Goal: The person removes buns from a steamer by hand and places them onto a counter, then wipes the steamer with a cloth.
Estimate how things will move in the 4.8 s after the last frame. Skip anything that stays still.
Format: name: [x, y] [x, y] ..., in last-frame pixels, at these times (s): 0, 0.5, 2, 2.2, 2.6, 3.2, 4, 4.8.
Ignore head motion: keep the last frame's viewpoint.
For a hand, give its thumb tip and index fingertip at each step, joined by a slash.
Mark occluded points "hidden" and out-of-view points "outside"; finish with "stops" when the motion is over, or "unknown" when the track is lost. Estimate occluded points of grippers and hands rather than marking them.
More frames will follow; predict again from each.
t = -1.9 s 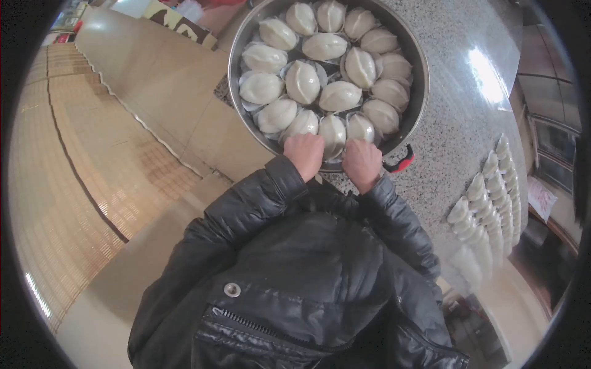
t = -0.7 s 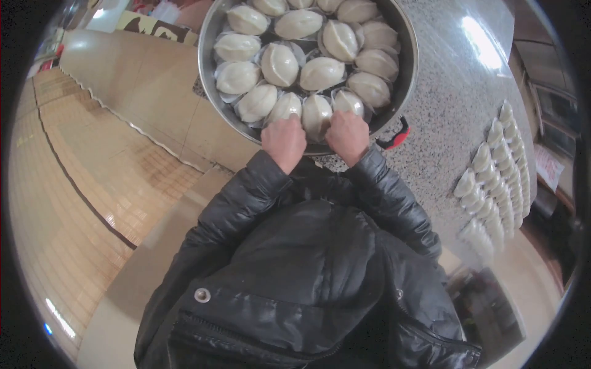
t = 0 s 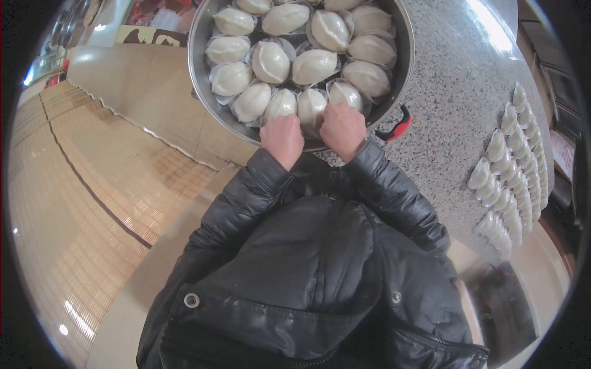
white steamed bun on paper liner: [311, 110] [311, 107] [469, 200] [482, 220] [479, 217] [479, 218] hidden hidden
left hand: [293, 127]/[292, 130] [294, 122]/[293, 127] [474, 198]/[474, 200] [486, 219]/[487, 221] [481, 223]/[482, 224] [480, 223]/[479, 223] [373, 123]/[371, 127] [330, 125]/[325, 123]
right hand: [330, 120]/[331, 124] [329, 123]/[330, 124] [481, 220]/[476, 220] [488, 235]/[484, 232] [479, 229]/[479, 227] [481, 229]/[479, 228] [473, 162]/[469, 161] [363, 94]/[362, 101]

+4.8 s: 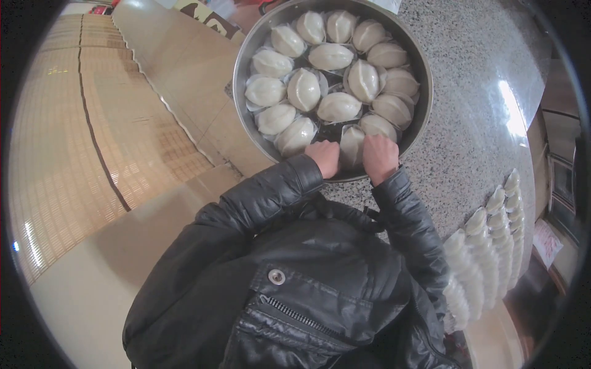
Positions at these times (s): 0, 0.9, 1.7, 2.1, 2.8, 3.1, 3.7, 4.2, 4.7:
white steamed bun on paper liner: [352, 145] [335, 138] [448, 290] [446, 287] [456, 294] stops
left hand: [336, 162]/[332, 159] [325, 158]/[326, 157] [433, 278]/[431, 277] [431, 277]/[427, 275] [444, 288]/[443, 285] [442, 286]/[440, 285] [445, 292]/[443, 291] [428, 275]/[425, 272] [426, 270]/[422, 265]
right hand: [373, 145]/[369, 151] [362, 147]/[367, 152] [441, 290]/[440, 292] [439, 284]/[438, 284] [438, 295]/[437, 293] [438, 294]/[437, 292] [440, 302]/[439, 299] [446, 301]/[446, 297] [446, 302]/[446, 299]

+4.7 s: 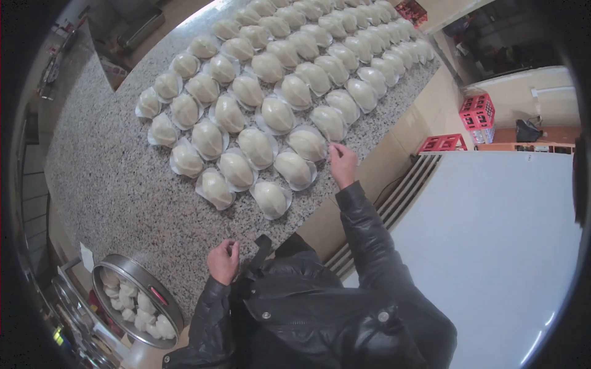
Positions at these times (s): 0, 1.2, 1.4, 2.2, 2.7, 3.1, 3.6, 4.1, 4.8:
white steamed bun on paper liner: [146, 320] [146, 320] [146, 320] [145, 318] [145, 316] [138, 325] [135, 307] [244, 227] [259, 215]
left hand: [236, 244]/[234, 246] [138, 326]/[138, 322] [138, 333]/[141, 332] [143, 330]/[145, 329] [143, 327]/[144, 328] [140, 338]/[145, 338] [127, 315]/[128, 311] [228, 240]/[229, 248] [241, 236]/[241, 238]
right hand: [331, 148]/[327, 145] [148, 314]/[146, 311] [143, 319]/[140, 314] [135, 313]/[137, 311] [137, 312]/[140, 311] [133, 325]/[132, 324] [130, 314]/[134, 318] [251, 229]/[254, 236] [271, 210]/[272, 215]

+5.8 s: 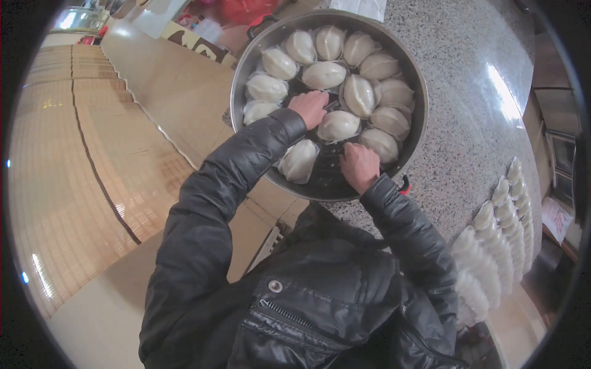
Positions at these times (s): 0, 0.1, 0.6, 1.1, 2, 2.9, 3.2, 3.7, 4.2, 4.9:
white steamed bun on paper liner: [338, 125] [338, 125] [331, 126] [329, 125] [432, 177] [515, 160] [516, 160] [518, 164] [513, 158] [508, 150]
left hand: [324, 108]/[322, 104] [324, 106]/[322, 102] [306, 115]/[305, 118] [307, 115]/[303, 120] [423, 169]/[418, 172] [514, 150]/[512, 155] [514, 150]/[513, 154] [515, 143]/[515, 147] [479, 100]/[469, 95] [347, 125]/[336, 120]
right hand: [345, 154]/[350, 156] [344, 156]/[351, 157] [347, 148]/[349, 144] [337, 143]/[346, 144] [431, 199]/[427, 194] [518, 173]/[515, 176] [517, 173]/[514, 177] [523, 182]/[519, 185] [512, 161]/[511, 163] [501, 142]/[501, 144]

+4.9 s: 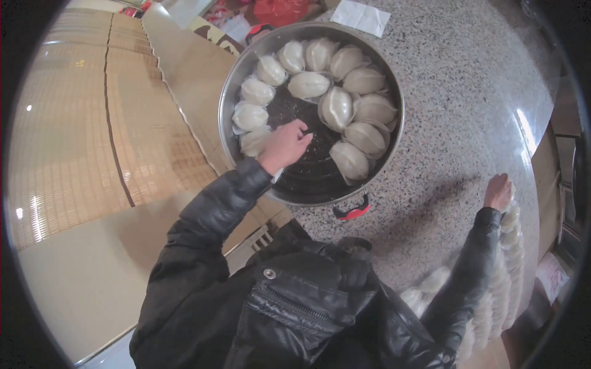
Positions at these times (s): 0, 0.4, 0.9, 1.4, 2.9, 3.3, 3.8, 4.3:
white steamed bun on paper liner: [337, 108] [337, 108] [337, 108] [335, 108] [482, 218] [488, 228] [484, 218] [484, 218]
left hand: [308, 133]/[302, 128] [316, 113]/[313, 108] [314, 106]/[315, 105] [311, 109]/[313, 110] [487, 209]/[484, 214] [483, 227]/[482, 224] [311, 107]/[311, 123] [311, 106]/[314, 111]
right hand: [497, 178]/[497, 181] [365, 108]/[368, 104] [352, 107]/[358, 110] [350, 108]/[352, 114] [489, 238]/[484, 241] [491, 241]/[489, 240] [361, 119]/[364, 115] [338, 87]/[336, 84]

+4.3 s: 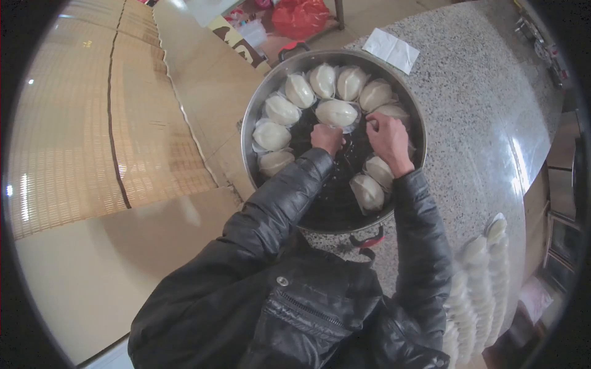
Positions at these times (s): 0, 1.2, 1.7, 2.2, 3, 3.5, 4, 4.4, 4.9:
white steamed bun on paper liner: [336, 113] [332, 132] [444, 231] [451, 267] stops
white steamed bun on paper liner: [367, 192] [367, 192] [367, 192] [367, 192] [367, 192] [367, 189] [366, 186] [348, 192] [348, 193]
left hand: [337, 134]/[337, 139] [314, 140]/[316, 143] [438, 229]/[432, 236] [455, 264]/[449, 265] [425, 238]/[416, 237] [366, 213]/[357, 207] [363, 208]/[356, 203] [330, 201]/[322, 200] [328, 197]/[325, 195]
right hand: [374, 125]/[371, 121] [350, 123]/[350, 129] [451, 254]/[446, 257] [453, 285]/[448, 285] [460, 266]/[463, 261] [395, 204]/[395, 199] [401, 204]/[399, 199] [379, 202]/[380, 206] [367, 204]/[366, 204]

